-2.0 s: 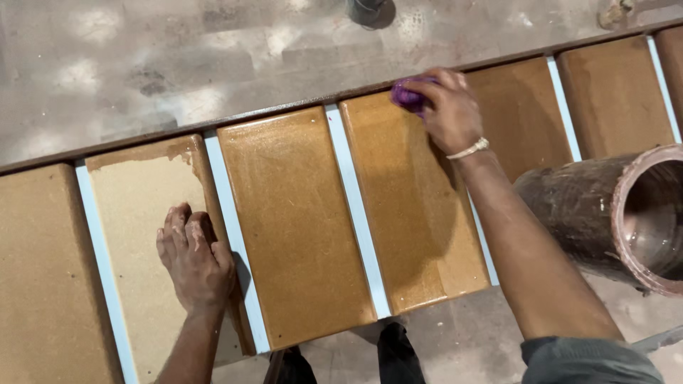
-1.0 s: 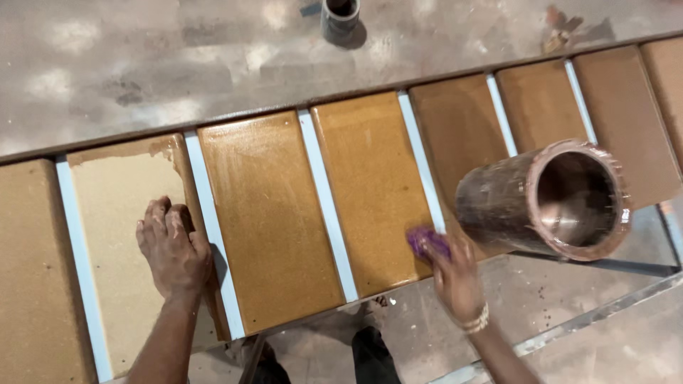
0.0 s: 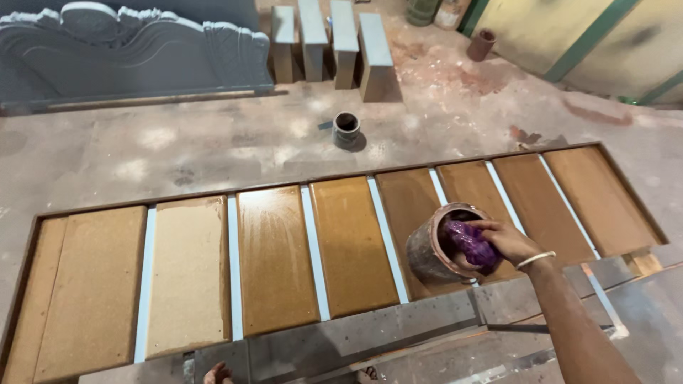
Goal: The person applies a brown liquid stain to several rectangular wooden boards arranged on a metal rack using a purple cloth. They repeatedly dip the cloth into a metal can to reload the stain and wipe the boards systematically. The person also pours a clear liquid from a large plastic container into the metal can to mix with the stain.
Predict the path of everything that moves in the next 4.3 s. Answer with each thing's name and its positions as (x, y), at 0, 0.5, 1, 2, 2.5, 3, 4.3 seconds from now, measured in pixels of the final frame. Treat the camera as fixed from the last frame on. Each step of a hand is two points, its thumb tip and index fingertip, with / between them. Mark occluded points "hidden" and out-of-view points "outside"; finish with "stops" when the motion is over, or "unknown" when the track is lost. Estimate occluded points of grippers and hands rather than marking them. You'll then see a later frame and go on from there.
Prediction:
purple staining cloth: (472, 244) (454, 239) (197, 309) (166, 273) (154, 210) (155, 204) (153, 300)
left hand: (237, 351)/(233, 338) (209, 374)/(209, 361) (119, 345)/(116, 329) (125, 283)/(123, 262) stops
right hand: (482, 239)/(466, 230) (472, 240)/(459, 217) (190, 308)/(187, 292) (182, 281)/(164, 280) (167, 215)/(150, 211) (163, 206)/(153, 201) (152, 321)/(145, 310)

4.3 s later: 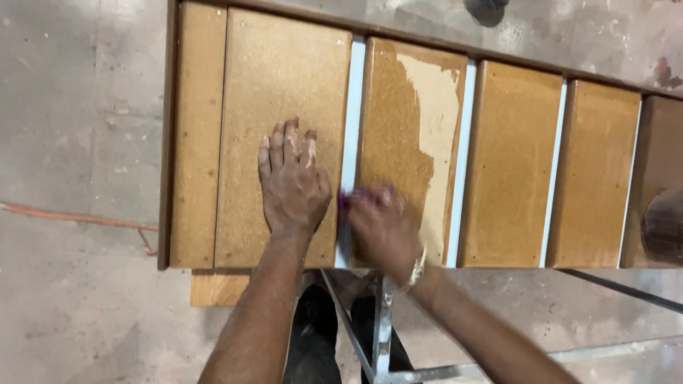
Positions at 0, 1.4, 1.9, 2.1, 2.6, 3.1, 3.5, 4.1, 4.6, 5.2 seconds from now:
purple staining cloth: (355, 201) (370, 267) (629, 327) outside outside outside outside (446, 141) (428, 153) (402, 192)
left hand: (316, 168)/(306, 129) (304, 161)/(293, 127) (342, 179)/(322, 149) (446, 222)/(444, 193) (490, 276)/(493, 242) (411, 250)/(415, 229) (412, 248)/(411, 225) (355, 166)/(337, 136) (360, 160)/(337, 126) (357, 165)/(338, 126)
right hand: (357, 231)/(344, 211) (379, 282)/(370, 270) (659, 324)/(637, 294) outside outside outside outside (445, 158)/(448, 130) (445, 184)/(423, 147) (415, 211)/(395, 197)

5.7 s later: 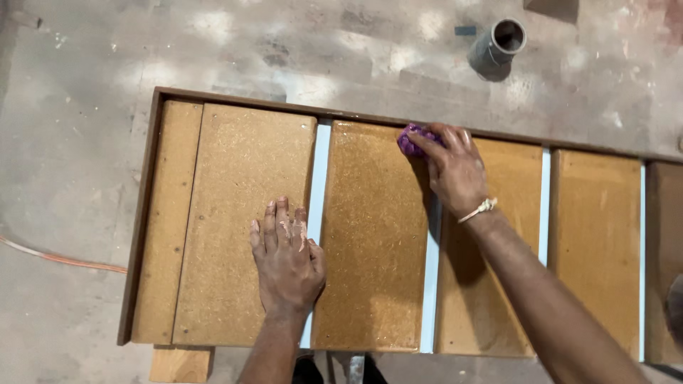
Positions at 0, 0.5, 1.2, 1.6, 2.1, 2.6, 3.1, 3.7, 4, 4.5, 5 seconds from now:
purple staining cloth: (416, 140) (419, 140) (359, 118) (366, 132) (333, 172) (329, 286) (295, 144) (268, 123) (241, 320) (203, 218) (202, 135)
left hand: (312, 242)/(295, 202) (310, 242)/(293, 206) (310, 242)/(294, 203) (306, 243)/(294, 207) (303, 244)/(290, 207) (285, 249)/(279, 214) (254, 250)/(255, 211) (185, 299)/(174, 260) (155, 310)/(154, 268) (122, 355)/(120, 318) (96, 360)/(97, 321)
right hand: (427, 155)/(403, 132) (447, 163)/(419, 133) (364, 129)/(361, 115) (381, 158)/(366, 133) (361, 201)/(328, 175) (344, 319)/(310, 297) (308, 166)/(292, 140) (295, 139)/(265, 120) (255, 335)/(203, 319) (224, 251)/(194, 233) (218, 150)/(196, 135)

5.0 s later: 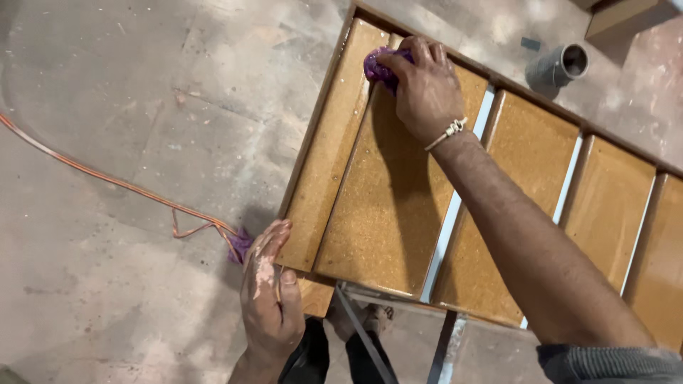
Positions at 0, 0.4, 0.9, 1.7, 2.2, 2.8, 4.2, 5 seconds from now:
purple staining cloth: (383, 65) (301, 237) (324, 210) (466, 81) (467, 78) (434, 41) (548, 160) (521, 103)
left hand: (284, 269)/(283, 231) (270, 272)/(267, 232) (281, 280)/(276, 240) (315, 286)/(312, 252) (372, 282)/(371, 251) (404, 292)/(408, 264) (481, 335)/(487, 308) (461, 340)/(454, 316)
right hand: (394, 86)/(375, 64) (342, 260)/(293, 230) (337, 243)/(297, 215) (468, 97)/(456, 65) (480, 99)/(472, 70) (458, 68)/(442, 41) (561, 167)/(551, 151) (534, 126)/(516, 102)

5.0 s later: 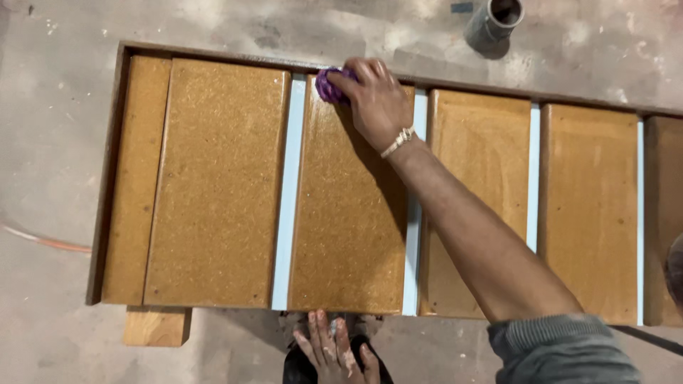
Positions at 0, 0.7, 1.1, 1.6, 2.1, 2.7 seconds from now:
purple staining cloth: (334, 85) (338, 88) (431, 113) (425, 258) (469, 134) (456, 105)
left hand: (357, 343)/(335, 319) (353, 340)/(331, 318) (355, 342)/(335, 314) (352, 340)/(332, 310) (349, 339)/(330, 313) (334, 337)/(322, 311)
right hand: (359, 103)/(330, 85) (362, 106)/(343, 83) (444, 139)/(426, 122) (452, 279)/(420, 255) (470, 160)/(458, 143) (470, 125)/(458, 104)

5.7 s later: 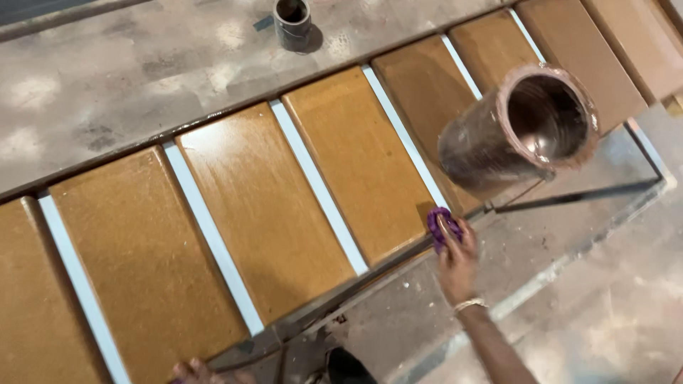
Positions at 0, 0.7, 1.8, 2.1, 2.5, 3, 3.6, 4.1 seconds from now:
purple staining cloth: (444, 226) (479, 327) (583, 251) (569, 269) outside hidden hidden hidden
brown-stained metal can: (514, 133) (514, 133) (474, 160) (460, 263) outside outside outside outside
left hand: (231, 372)/(198, 356) (324, 358)/(296, 331) (470, 186)/(444, 165) (450, 298)/(408, 257) outside outside outside outside
right hand: (441, 244)/(439, 219) (493, 310)/(481, 299) (589, 233)/(573, 221) (570, 259)/(549, 250) (478, 381)/(455, 361) outside outside outside

